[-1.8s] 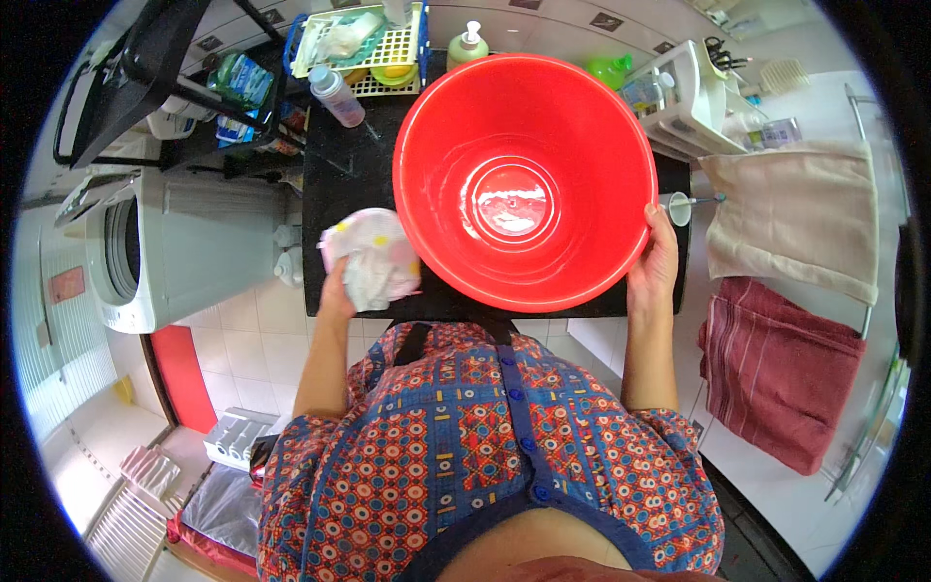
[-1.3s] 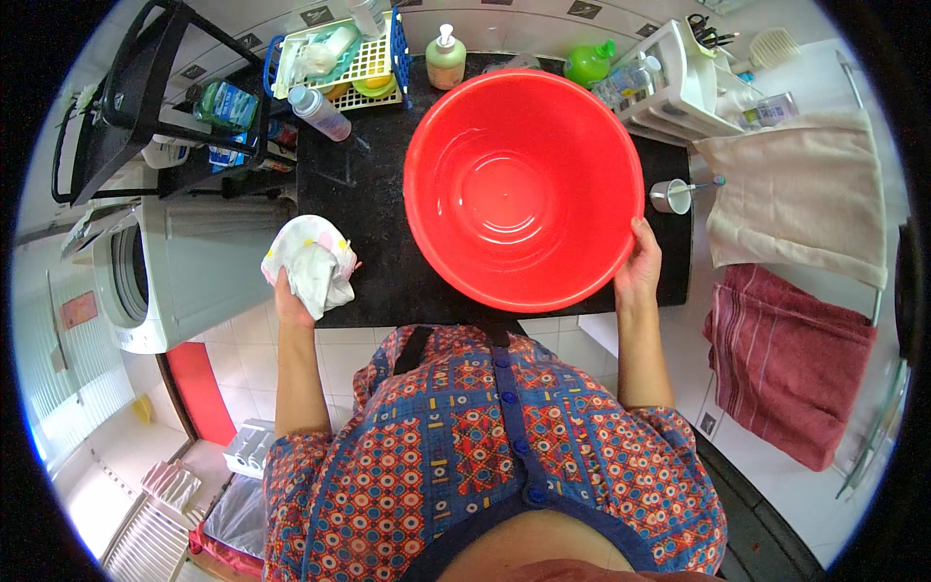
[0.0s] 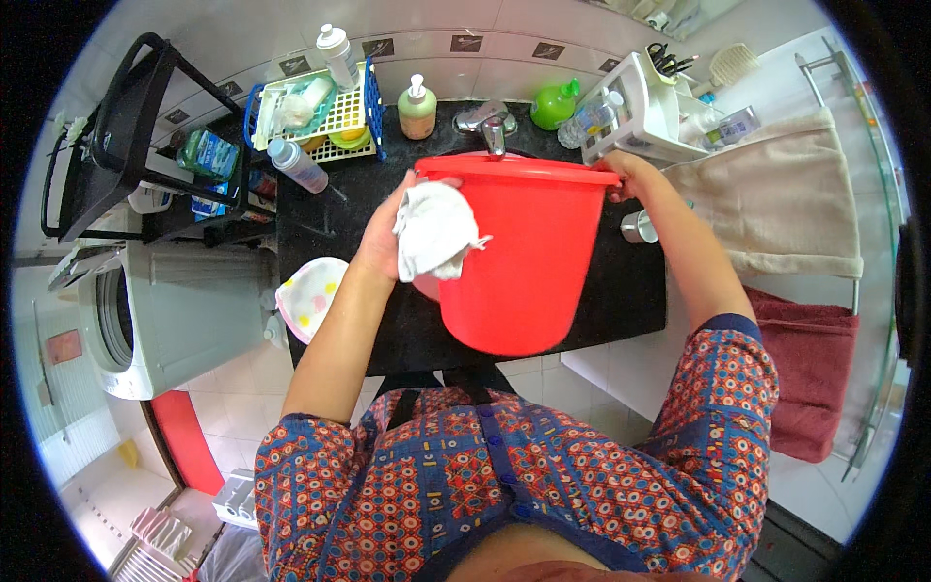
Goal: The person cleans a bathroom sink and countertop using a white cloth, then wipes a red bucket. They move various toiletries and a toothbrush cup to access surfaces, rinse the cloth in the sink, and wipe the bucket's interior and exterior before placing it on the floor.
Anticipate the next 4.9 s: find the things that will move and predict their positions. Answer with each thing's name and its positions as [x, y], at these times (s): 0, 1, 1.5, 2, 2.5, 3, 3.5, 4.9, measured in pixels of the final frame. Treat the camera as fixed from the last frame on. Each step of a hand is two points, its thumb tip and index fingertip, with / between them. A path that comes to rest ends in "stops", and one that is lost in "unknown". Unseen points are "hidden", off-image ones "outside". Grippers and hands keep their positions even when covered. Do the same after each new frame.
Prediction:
red plastic bucket: [519, 250] [497, 224] [496, 224] [496, 225] [494, 225] [492, 220] [520, 247] [603, 338]
white cloth: [435, 230] [450, 215] [449, 215] [450, 214] [449, 213] [415, 265] [414, 297] [567, 296]
left hand: [409, 172]/[457, 184] [426, 174]/[452, 179] [428, 175]/[450, 180] [428, 174]/[451, 179] [431, 174]/[452, 181] [392, 233]/[420, 230] [394, 267]/[419, 263] [562, 253]/[568, 221]
right hand: [590, 170]/[594, 174] [488, 108]/[487, 102] [489, 108]/[487, 102] [490, 109]/[487, 102] [488, 115]/[483, 104] [519, 214]/[532, 183] [527, 162]/[565, 155] [574, 337]/[570, 311]

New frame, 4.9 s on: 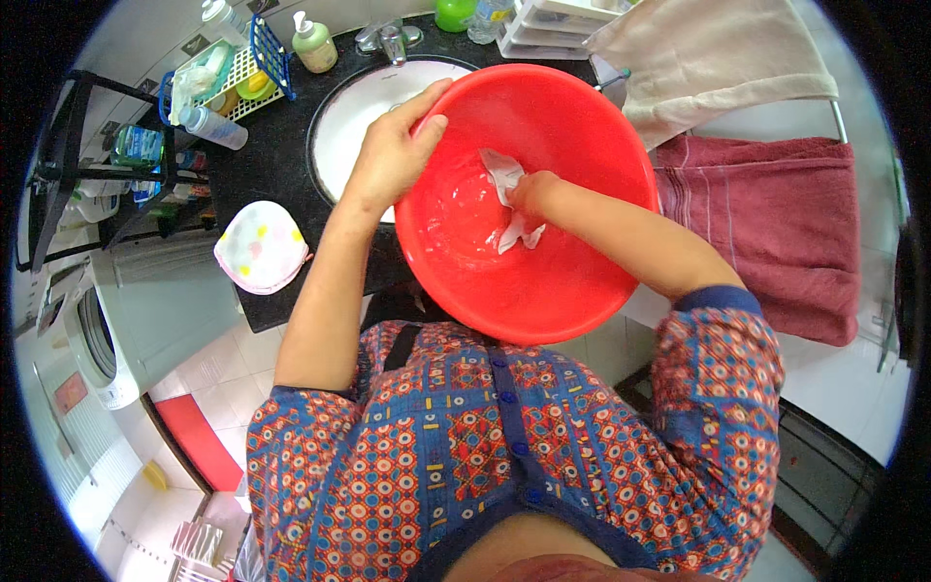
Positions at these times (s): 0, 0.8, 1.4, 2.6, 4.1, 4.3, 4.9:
white cloth: [506, 189] [484, 197] [462, 206] [520, 122] [503, 145] [482, 260] [618, 196]
left hand: [444, 118]/[447, 86] [456, 127]/[452, 97] [447, 113]/[437, 89] [477, 127]/[476, 99] [470, 132]/[470, 107] [456, 124]/[455, 97] [468, 120]/[466, 91]
right hand: [522, 230]/[515, 205] [456, 230]/[450, 223] [458, 207]/[447, 194] [546, 109]/[532, 102] [493, 133]/[472, 132] [499, 268]/[476, 244] [622, 256]/[615, 237]

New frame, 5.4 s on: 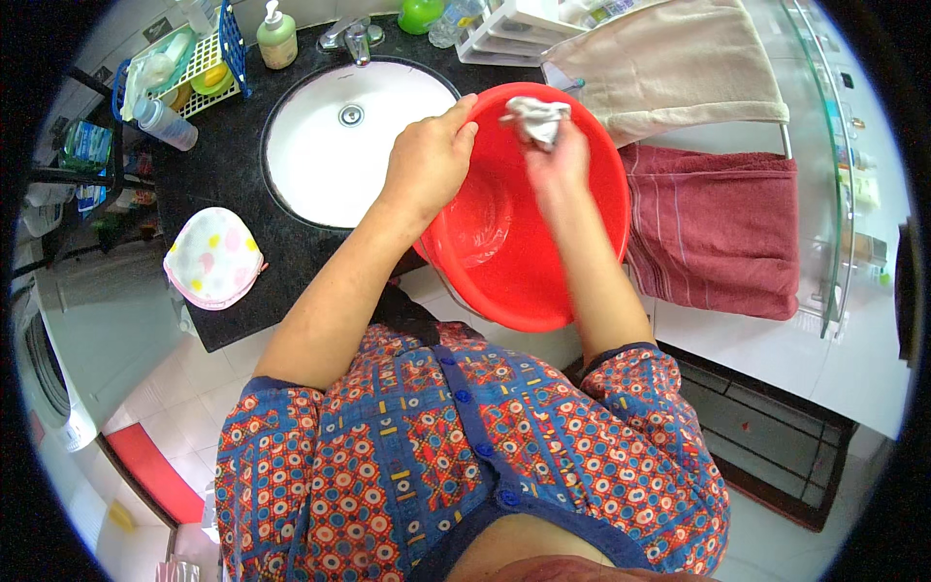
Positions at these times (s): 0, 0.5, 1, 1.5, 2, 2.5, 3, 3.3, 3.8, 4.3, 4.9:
red plastic bucket: [524, 208] [526, 218] [527, 217] [519, 218] [537, 218] [526, 221] [512, 216] [498, 210] [492, 219] [482, 209] [482, 209]
white cloth: [535, 119] [547, 169] [517, 176] [490, 183] [522, 209] [525, 126] [578, 204] [537, 162] [497, 180] [495, 88] outside
left hand: [472, 127]/[473, 102] [474, 144]/[478, 114] [473, 147]/[475, 118] [467, 149]/[470, 121] [481, 143]/[480, 115] [492, 126]/[479, 110] [460, 123]/[466, 95] [441, 115]/[445, 87] [441, 107]/[427, 85] [441, 53]/[484, 43] outside
right hand: [550, 112]/[540, 101] [519, 189]/[510, 182] [425, 189]/[412, 184] [447, 199]/[448, 195] [489, 242]/[484, 231] [528, 121]/[517, 114] [578, 189]/[576, 176] [552, 204]/[552, 194] [527, 194]/[523, 164] [556, 95]/[536, 51] outside

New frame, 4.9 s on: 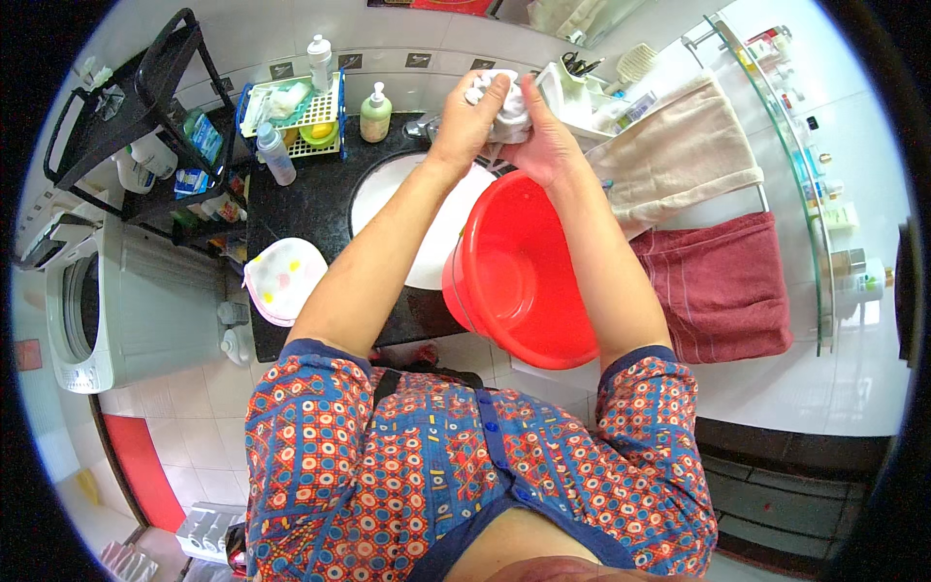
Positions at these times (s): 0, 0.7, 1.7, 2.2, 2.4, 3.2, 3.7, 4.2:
white cloth: [500, 105] [472, 107] [480, 112] [465, 121] [452, 120] [428, 124] [360, 226] [434, 237]
left hand: [502, 77]/[508, 80] [473, 81]/[482, 84] [469, 77]/[479, 83] [462, 119]/[459, 107] [453, 117]/[449, 103] [374, 159]/[384, 177] [356, 187]/[376, 181] [439, 221]/[446, 221]
right hand: [530, 76]/[493, 85] [452, 138]/[459, 131] [468, 140]/[474, 121] [487, 120]/[490, 99] [468, 128]/[470, 106] [470, 70]/[468, 72] [399, 288]/[384, 267] [503, 344]/[503, 290]

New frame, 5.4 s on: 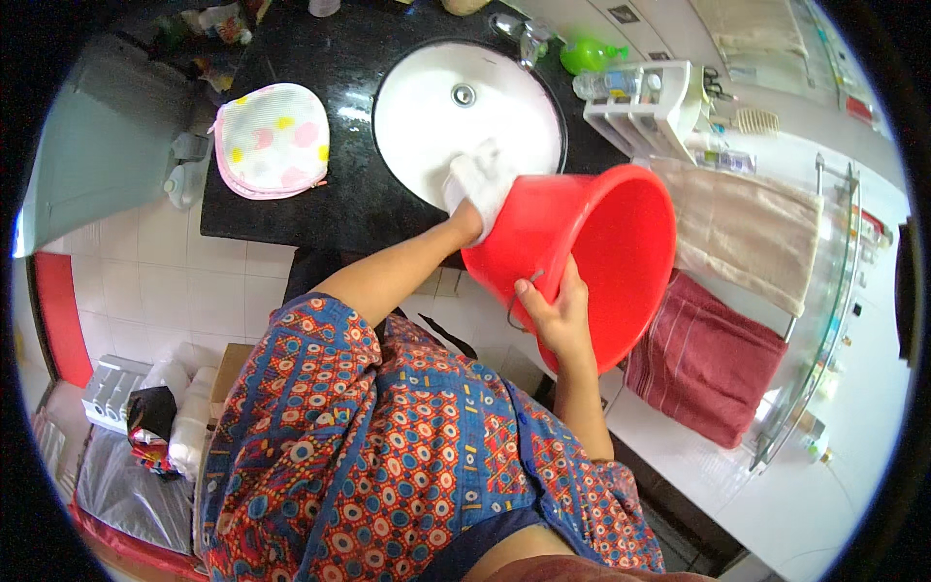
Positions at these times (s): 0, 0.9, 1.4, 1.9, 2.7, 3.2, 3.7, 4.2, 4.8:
red plastic bucket: [575, 259] [573, 248] [579, 245] [573, 243] [558, 257] [554, 245] [558, 251] [574, 245] [575, 248]
white cloth: [480, 182] [565, 135] [535, 205] [515, 147] [454, 193] [510, 149] [556, 131] [469, 186] [584, 145]
left hand: [515, 182]/[534, 185] [571, 168]/[576, 167] [558, 235]/[570, 214] [571, 148]/[582, 150] [486, 177]/[503, 180] [538, 158]/[542, 166] [577, 166]/[580, 174] [513, 175]/[528, 163] [603, 159]/[604, 156]
right hand: [518, 282]/[543, 244] [510, 318]/[526, 269] [508, 323]/[524, 268] [518, 351]/[518, 288] [498, 288]/[549, 234] [497, 321]/[528, 255] [500, 351]/[509, 283] [521, 363]/[555, 294] [501, 325]/[514, 274]

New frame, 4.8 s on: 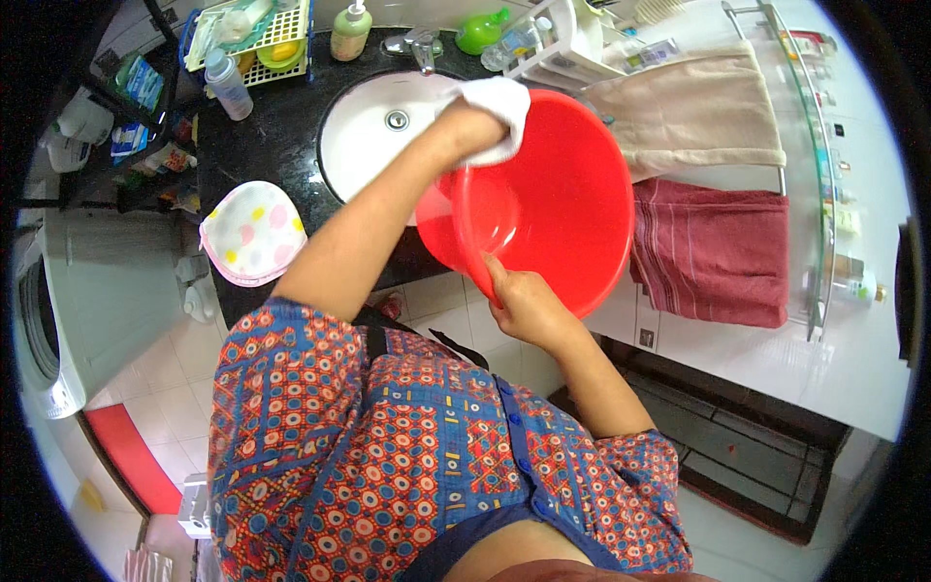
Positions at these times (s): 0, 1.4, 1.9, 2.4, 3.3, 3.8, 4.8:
red plastic bucket: [529, 204] [511, 214] [526, 211] [529, 197] [534, 185] [555, 209] [530, 229]
white cloth: [495, 113] [444, 162] [480, 127] [407, 173] [445, 113] [451, 221] [483, 143]
left hand: [515, 116]/[518, 113] [486, 155]/[500, 159] [507, 132]/[517, 148] [442, 147]/[464, 158] [477, 84]/[483, 93] [479, 226]/[484, 210] [512, 153]/[521, 161]
right hand: [499, 300]/[489, 251] [459, 261]/[470, 217] [462, 279]/[471, 212] [486, 310]/[470, 246] [580, 272]/[600, 252] [483, 269]/[486, 223] [522, 327]/[503, 280]

